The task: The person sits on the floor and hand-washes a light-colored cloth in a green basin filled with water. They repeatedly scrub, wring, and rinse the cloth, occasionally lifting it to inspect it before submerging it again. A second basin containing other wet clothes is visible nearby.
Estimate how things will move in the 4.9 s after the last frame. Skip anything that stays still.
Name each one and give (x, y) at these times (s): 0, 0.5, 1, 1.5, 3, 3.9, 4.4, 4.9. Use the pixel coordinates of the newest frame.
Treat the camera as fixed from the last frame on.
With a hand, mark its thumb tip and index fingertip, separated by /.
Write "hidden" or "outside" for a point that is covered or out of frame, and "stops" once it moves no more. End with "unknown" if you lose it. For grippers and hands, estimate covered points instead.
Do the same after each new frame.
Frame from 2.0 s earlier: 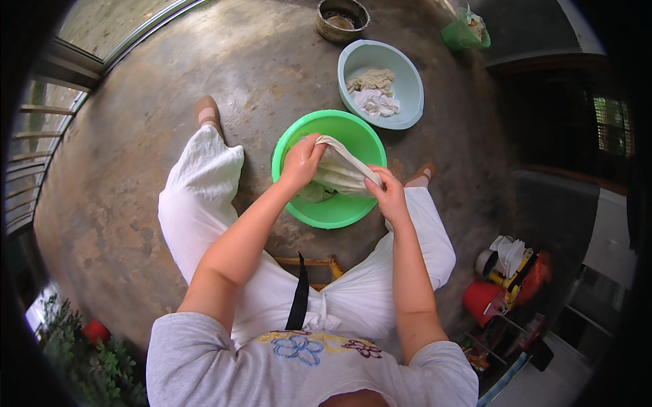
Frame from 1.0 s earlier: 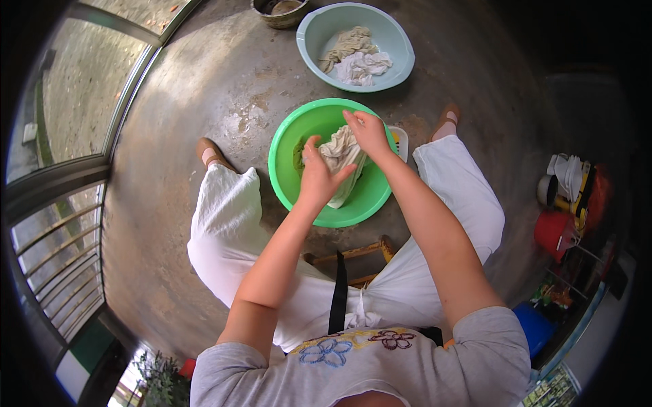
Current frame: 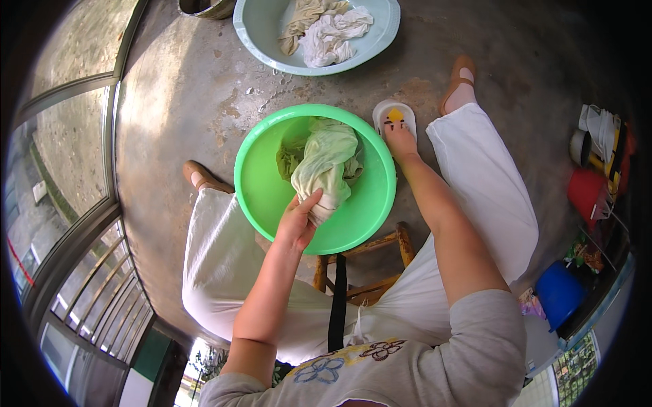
cream-colored wet cloth: (324, 171) (325, 181) (326, 215) (319, 224) (294, 173) (305, 208) (313, 186) (317, 189)
small yellow soap bar: (399, 133) (411, 126) hidden hidden hidden hidden (399, 119) hidden
left hand: (315, 188)/(317, 179) (293, 179)/(312, 168) (303, 196)/(327, 185) (261, 212)/(320, 187) (280, 203)/(306, 179) (298, 200)/(305, 190) (292, 191)/(302, 167) (301, 199)/(306, 168)
right hand: (392, 134)/(391, 129) (398, 128)/(396, 115) (290, 169)/(289, 173) (303, 178)/(293, 174) (286, 191)/(280, 176) (305, 160)/(298, 167) (400, 119)/(401, 118) (374, 127)/(375, 120)

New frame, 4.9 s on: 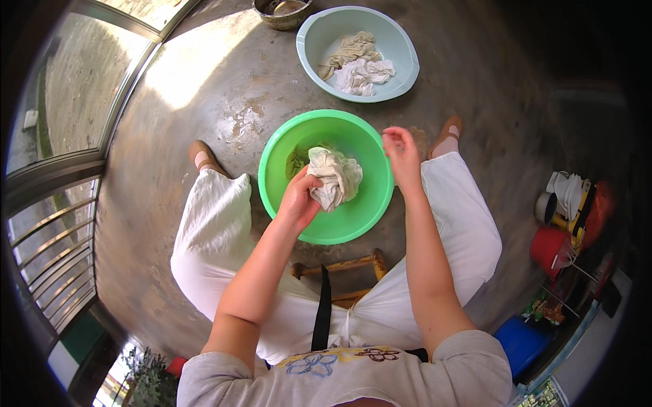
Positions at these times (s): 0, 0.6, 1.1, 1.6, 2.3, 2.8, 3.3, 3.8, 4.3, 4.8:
cream-colored wet cloth: (333, 177) (333, 185) (326, 193) (338, 180) (336, 185) (324, 177) (339, 170) (323, 189) (329, 179) (353, 161)
left hand: (320, 181)/(328, 159) (340, 193)/(332, 177) (327, 182)/(326, 179) (315, 173)/(319, 165) (330, 167)/(339, 169) (311, 153)/(330, 161) (319, 173)/(321, 156) (319, 165)/(330, 165) (313, 152)/(334, 157) (320, 173)/(323, 160)
right hand: (385, 143)/(385, 139) (366, 147)/(366, 149) (348, 188)/(343, 174) (366, 164)/(365, 141) (331, 148)/(335, 164) (324, 171)/(330, 159) (369, 148)/(366, 138) (315, 152)/(321, 159) (337, 174)/(337, 175) (389, 147)/(376, 128)

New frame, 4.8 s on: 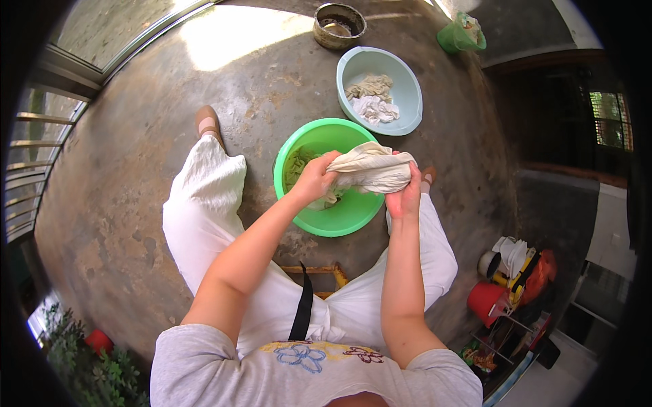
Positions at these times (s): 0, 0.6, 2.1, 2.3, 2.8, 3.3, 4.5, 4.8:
cream-colored wet cloth: (369, 169) (326, 189) (334, 187) (320, 188) (337, 186) (356, 177) (339, 171) (358, 184)
left hand: (338, 171)/(344, 160) (329, 161)/(337, 169) (335, 161)/(343, 167) (336, 171)/(344, 178) (333, 155)/(319, 145) (341, 173)/(336, 151) (339, 157)/(328, 139) (337, 183)/(340, 167)
right hand: (402, 166)/(394, 150) (331, 158)/(334, 166) (340, 149)/(346, 165) (339, 162)/(345, 178) (351, 193)/(351, 180) (376, 175)/(380, 156) (349, 188)/(349, 180) (390, 166)/(391, 164)

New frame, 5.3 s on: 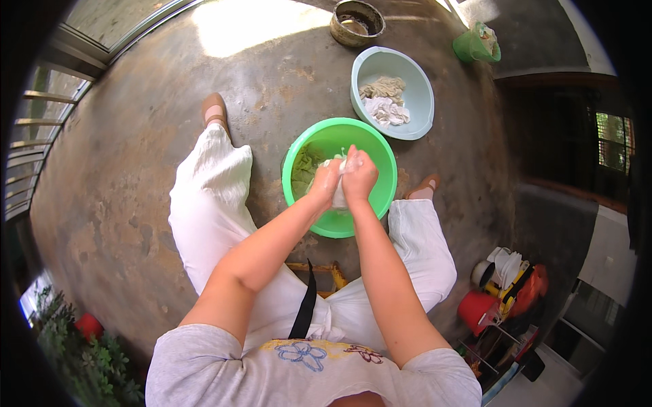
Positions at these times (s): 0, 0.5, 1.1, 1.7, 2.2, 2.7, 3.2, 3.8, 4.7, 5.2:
cream-colored wet cloth: (340, 181) (344, 183) (337, 169) (350, 175) (339, 188) (331, 175) (345, 175) (336, 170) (343, 172) (352, 169)
left hand: (338, 157)/(349, 166) (337, 153)/(319, 149) (335, 154)/(347, 157) (345, 178)/(348, 158) (339, 164)/(334, 166) (333, 164)/(341, 164) (327, 157)/(322, 161) (336, 148)/(354, 161) (337, 165)/(315, 159) (338, 159)/(355, 166)
right hand: (350, 152)/(350, 162) (347, 191)/(352, 177) (320, 176)/(341, 166) (363, 175)/(348, 175) (332, 202)/(337, 189) (340, 153)/(343, 163) (364, 159)/(359, 153) (323, 181)/(342, 169) (352, 162)/(345, 160) (319, 196)/(347, 173)

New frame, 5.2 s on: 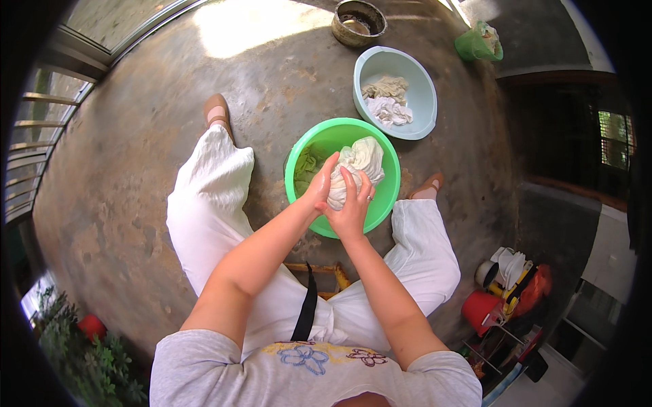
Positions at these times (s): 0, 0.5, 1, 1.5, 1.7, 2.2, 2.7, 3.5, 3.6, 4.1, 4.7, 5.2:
cream-colored wet cloth: (354, 169) (339, 175) (325, 173) (318, 197) (327, 186) (325, 175) (320, 192) (323, 186) (317, 198) (329, 171) (325, 202) (328, 166)
green plastic basin: (342, 177) (342, 177) (326, 199) (322, 213) (326, 200) (326, 202) (323, 207) (327, 210) (324, 214) (331, 193) (326, 214) (330, 190)
left hand: (340, 159)/(358, 166) (339, 166)/(332, 164) (325, 176)/(322, 158) (326, 176)/(320, 172) (323, 167)/(320, 158) (317, 184)/(309, 181) (316, 175)/(311, 175) (319, 185)/(318, 174) (320, 177)/(318, 171) (322, 166)/(318, 162) (318, 169)/(314, 174) (323, 167)/(315, 170)
right hand: (321, 196)/(349, 173) (360, 168)/(352, 171) (329, 174)/(336, 163) (326, 175)/(327, 180) (336, 164)/(338, 162) (323, 180)/(330, 179) (325, 166)/(329, 169) (325, 179)/(331, 176) (326, 181)/(331, 180) (338, 167)/(338, 167) (329, 170)/(329, 175) (336, 170)/(339, 170)

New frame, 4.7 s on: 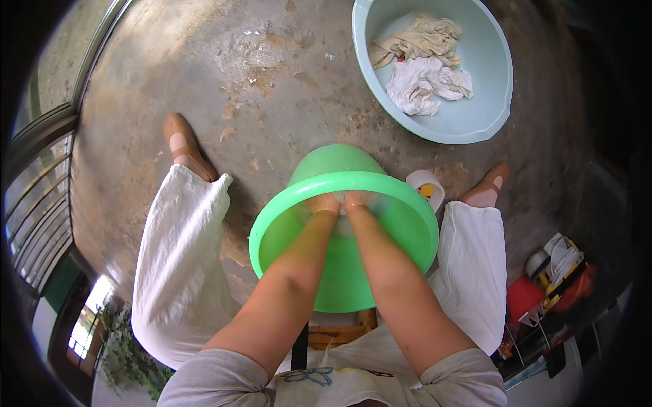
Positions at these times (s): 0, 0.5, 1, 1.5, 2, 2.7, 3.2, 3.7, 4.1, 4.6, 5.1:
cream-colored wet cloth: (343, 217) (336, 182) (339, 220) (339, 185) (345, 211) (346, 186) (341, 198) (310, 273) (351, 251) (339, 263) (319, 280)
green plastic basin: (344, 233) (342, 214) (342, 233) (343, 217) (344, 230) (341, 224) (343, 215) (337, 237) stops
left hand: (330, 174)/(327, 177) (328, 186)/(318, 188) (331, 182)/(324, 185) (329, 186)/(323, 186) (325, 174)/(322, 178) (339, 194)/(332, 178) (337, 171)/(330, 166) (332, 215)/(350, 232) (337, 247)/(351, 233) (322, 256)/(347, 255) (321, 244)/(349, 245)
right hand: (346, 170)/(348, 173) (348, 189)/(354, 184) (346, 184)/(353, 184) (349, 193)/(352, 197) (336, 167)/(341, 166) (343, 193)/(351, 180) (346, 174)/(354, 170) (312, 308)/(302, 306) (384, 249)/(392, 221) (363, 226)/(362, 223) (314, 291)/(337, 274)

